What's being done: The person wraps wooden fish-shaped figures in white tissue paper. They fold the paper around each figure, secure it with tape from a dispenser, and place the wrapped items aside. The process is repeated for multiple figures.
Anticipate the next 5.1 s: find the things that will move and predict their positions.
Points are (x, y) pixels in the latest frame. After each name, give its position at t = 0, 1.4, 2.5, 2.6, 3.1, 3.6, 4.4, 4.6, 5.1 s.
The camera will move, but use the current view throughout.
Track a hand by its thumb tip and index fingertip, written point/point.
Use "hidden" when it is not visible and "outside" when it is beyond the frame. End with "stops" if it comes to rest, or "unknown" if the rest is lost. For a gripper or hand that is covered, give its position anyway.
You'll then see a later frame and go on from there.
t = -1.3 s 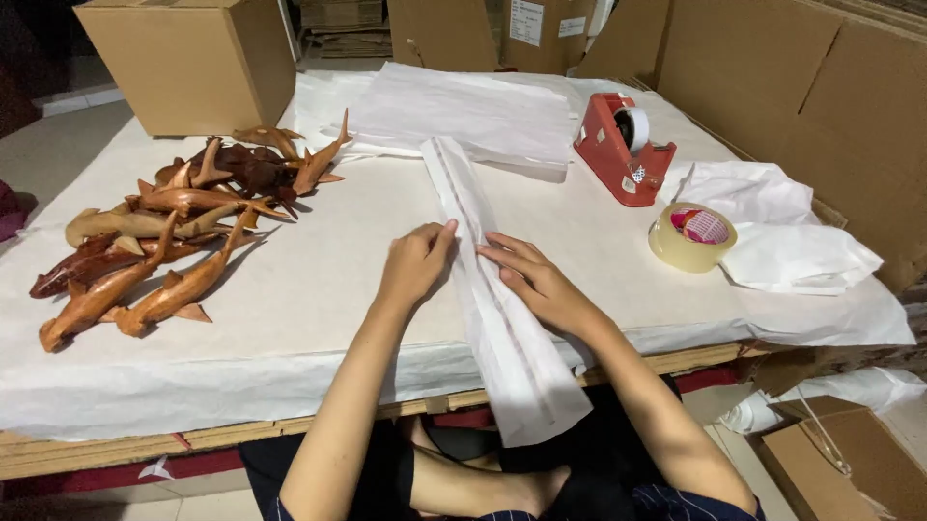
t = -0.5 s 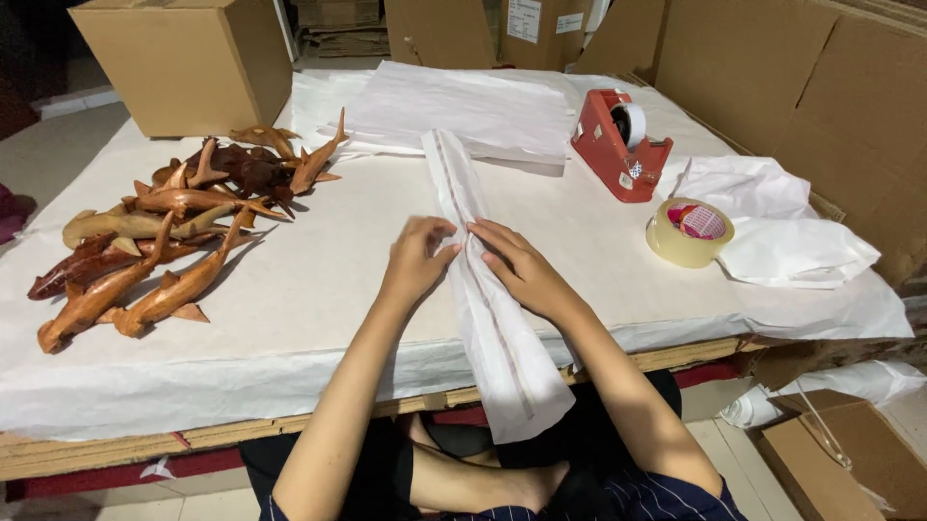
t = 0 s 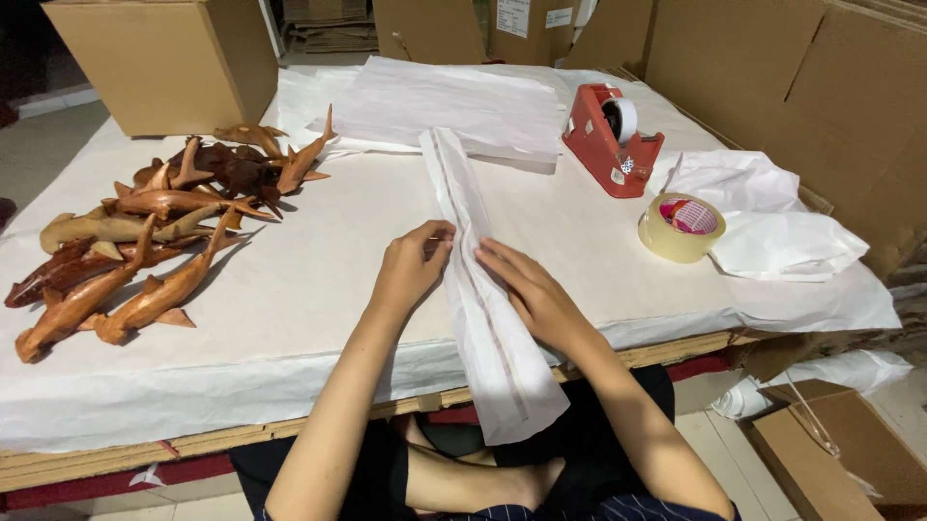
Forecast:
left hand: (449, 245)/(455, 229) (462, 240)/(467, 216) (469, 237)/(468, 217) (471, 238)/(469, 217) (469, 239)/(468, 218) (461, 241)/(467, 217) (469, 248)/(467, 219) stops
right hand: (505, 283)/(474, 251) (564, 487)/(538, 460) (527, 404)/(554, 309) (521, 398)/(541, 357) (532, 374)/(475, 333) (557, 465)/(491, 365) (535, 333)/(494, 341) (552, 355)/(514, 347) (519, 344)/(508, 337)

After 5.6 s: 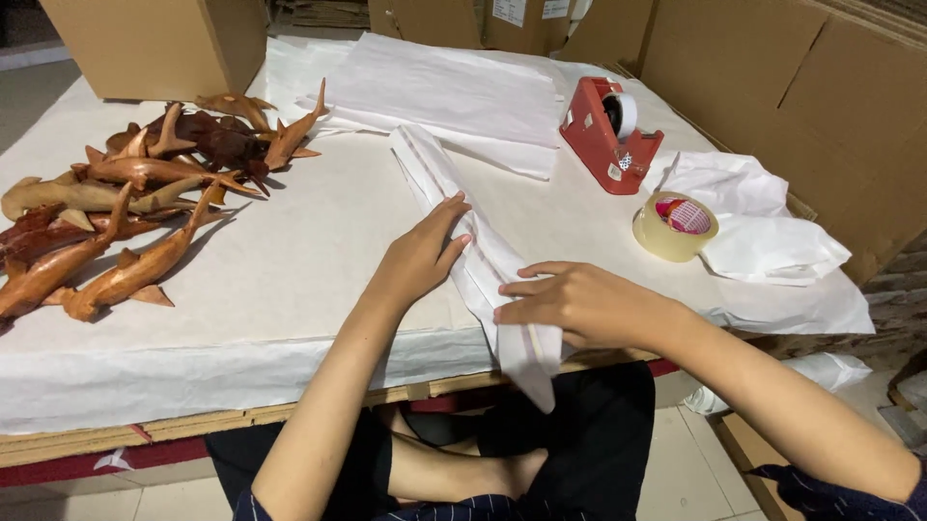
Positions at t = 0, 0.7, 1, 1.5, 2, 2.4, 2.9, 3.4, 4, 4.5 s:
wooden fish wrapped in white tissue paper: (479, 250) (470, 236) (465, 237) (467, 239) (467, 241) (463, 235) (470, 246) (494, 267) (477, 270) (467, 262)
left hand: (469, 236)/(469, 207) (514, 374)/(457, 327) (491, 342)/(493, 339) (491, 328)/(497, 339) (490, 333)/(488, 330) (467, 336)/(461, 324) (492, 386)/(503, 336) (510, 235)/(518, 212) (475, 248)/(433, 206) (457, 271)/(457, 244)
right hand: (544, 322)/(501, 323) (535, 304)/(486, 307) (519, 327)/(495, 322) (564, 302)/(511, 329) (515, 312)/(518, 316) (498, 294)/(490, 291) (554, 315)/(531, 340) (585, 351)/(572, 354) (505, 274)/(497, 238) (482, 248)/(477, 231)

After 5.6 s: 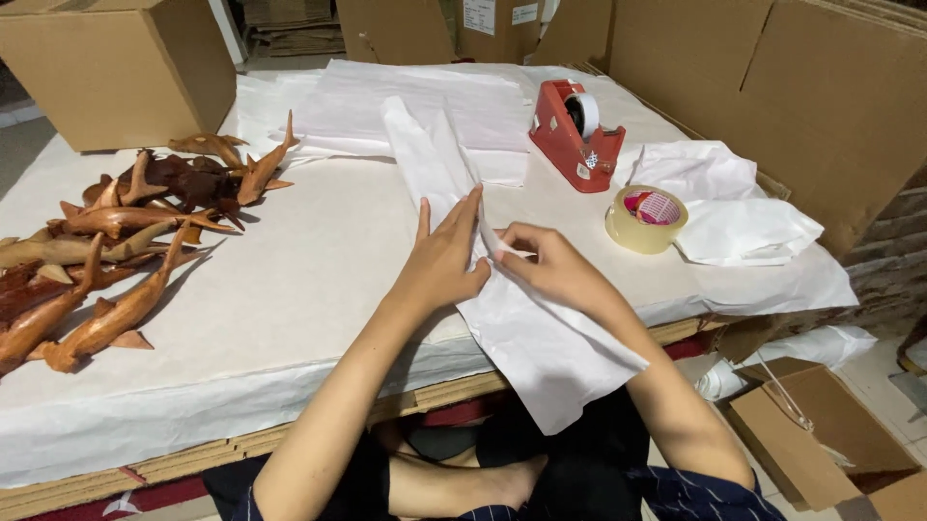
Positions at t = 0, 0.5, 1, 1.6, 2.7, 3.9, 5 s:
wooden fish wrapped in white tissue paper: (485, 260) (474, 258) (484, 258) (481, 262) (470, 245) (468, 232) (464, 233)
left hand: (486, 265)/(481, 186) (477, 261)/(486, 237) (486, 297)/(490, 244) (474, 299)/(478, 245) (492, 320)/(481, 246) (494, 284)/(489, 278) (482, 362)/(470, 284)
right hand: (501, 260)/(499, 257) (533, 291)/(513, 247) (527, 314)/(515, 272) (553, 380)/(528, 353) (535, 290)/(517, 269) (497, 308)/(505, 315) (501, 303)/(494, 293)

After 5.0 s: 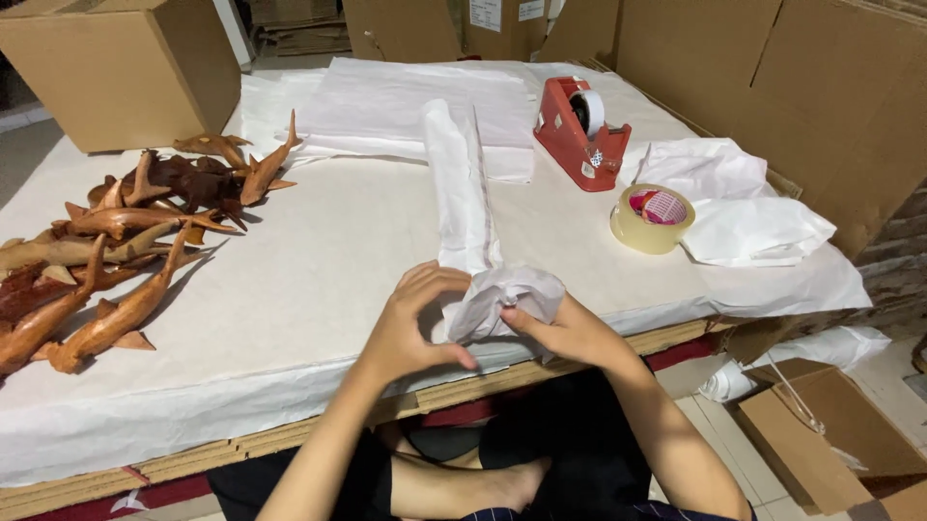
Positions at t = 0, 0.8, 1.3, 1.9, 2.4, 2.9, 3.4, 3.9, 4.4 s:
wooden fish wrapped in white tissue paper: (465, 239) (466, 240) (468, 233) (452, 228) (462, 226) (464, 212) (466, 216) (482, 220) (488, 220)
left hand: (483, 372)/(472, 291) (411, 245)/(442, 241) (468, 237)/(458, 241) (457, 241)/(446, 247) (464, 252)/(447, 221) (452, 242)/(437, 221) (473, 269)/(444, 225) (485, 289)/(462, 234) (488, 295)/(465, 234)
right hand: (503, 309)/(496, 299) (500, 319)/(523, 340) (495, 317)/(500, 329) (472, 273)/(480, 266) (479, 268)/(493, 247) (475, 264)/(485, 233) (484, 261)/(488, 233) (463, 150)/(467, 153) (479, 163)/(489, 149)

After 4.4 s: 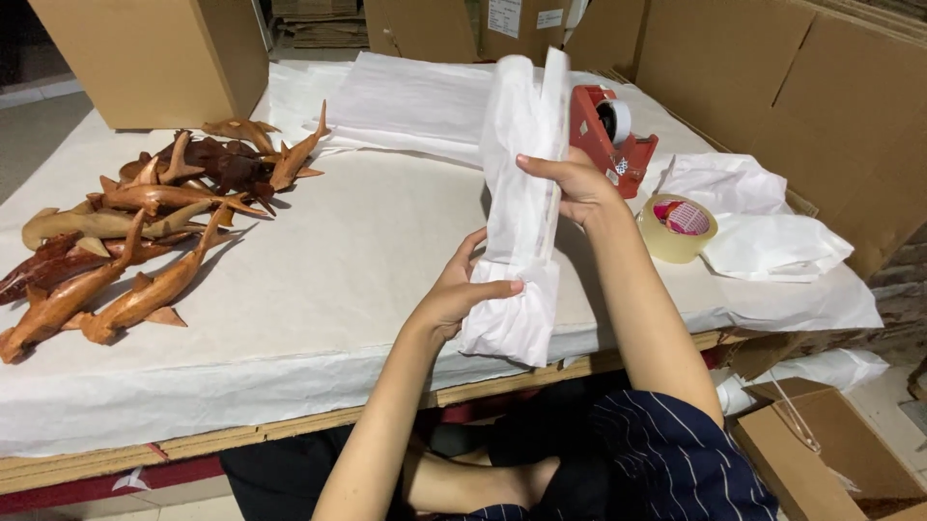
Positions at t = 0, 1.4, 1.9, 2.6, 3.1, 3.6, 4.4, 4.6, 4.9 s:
wooden fish wrapped in white tissue paper: (520, 217) (539, 217) (537, 211) (530, 210) (530, 205) (529, 201) (521, 247) (522, 237) (510, 258)
left hand: (519, 291)/(495, 230) (526, 299)/(511, 232) (526, 302)/(512, 235) (523, 295)/(511, 236) stops
right hand: (515, 160)/(523, 148) outside (525, 167)/(529, 141) (538, 164)/(539, 146) (549, 127)/(556, 110) (563, 127)/(554, 101) (548, 205)/(549, 173) (575, 204)/(573, 176) (536, 245)/(505, 219)

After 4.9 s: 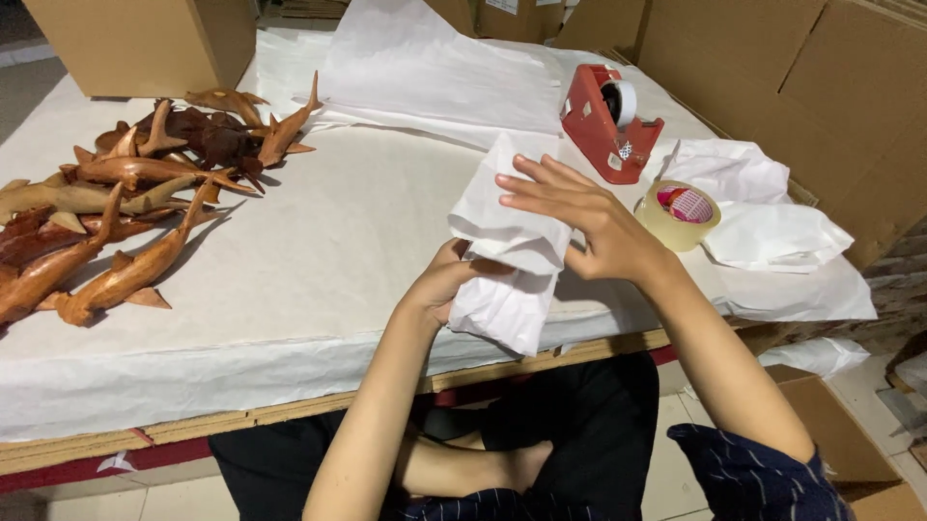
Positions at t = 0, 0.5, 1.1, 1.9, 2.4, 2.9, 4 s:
wooden fish wrapped in white tissue paper: (505, 246) (507, 247) (495, 253) (475, 237) (463, 225) (460, 237) (462, 239)
left hand: (512, 267)/(506, 230) (504, 258)/(500, 236) (453, 189)/(503, 207) (459, 220)/(447, 209) (462, 208)/(428, 198) (448, 220)/(421, 209) (460, 220)/(426, 211)
right hand: (534, 233)/(503, 205) (545, 310)/(507, 244) (532, 322)/(500, 273) (476, 245)/(495, 197) (497, 213)/(509, 182) (657, 100)/(657, 132) (644, 127)/(636, 142)

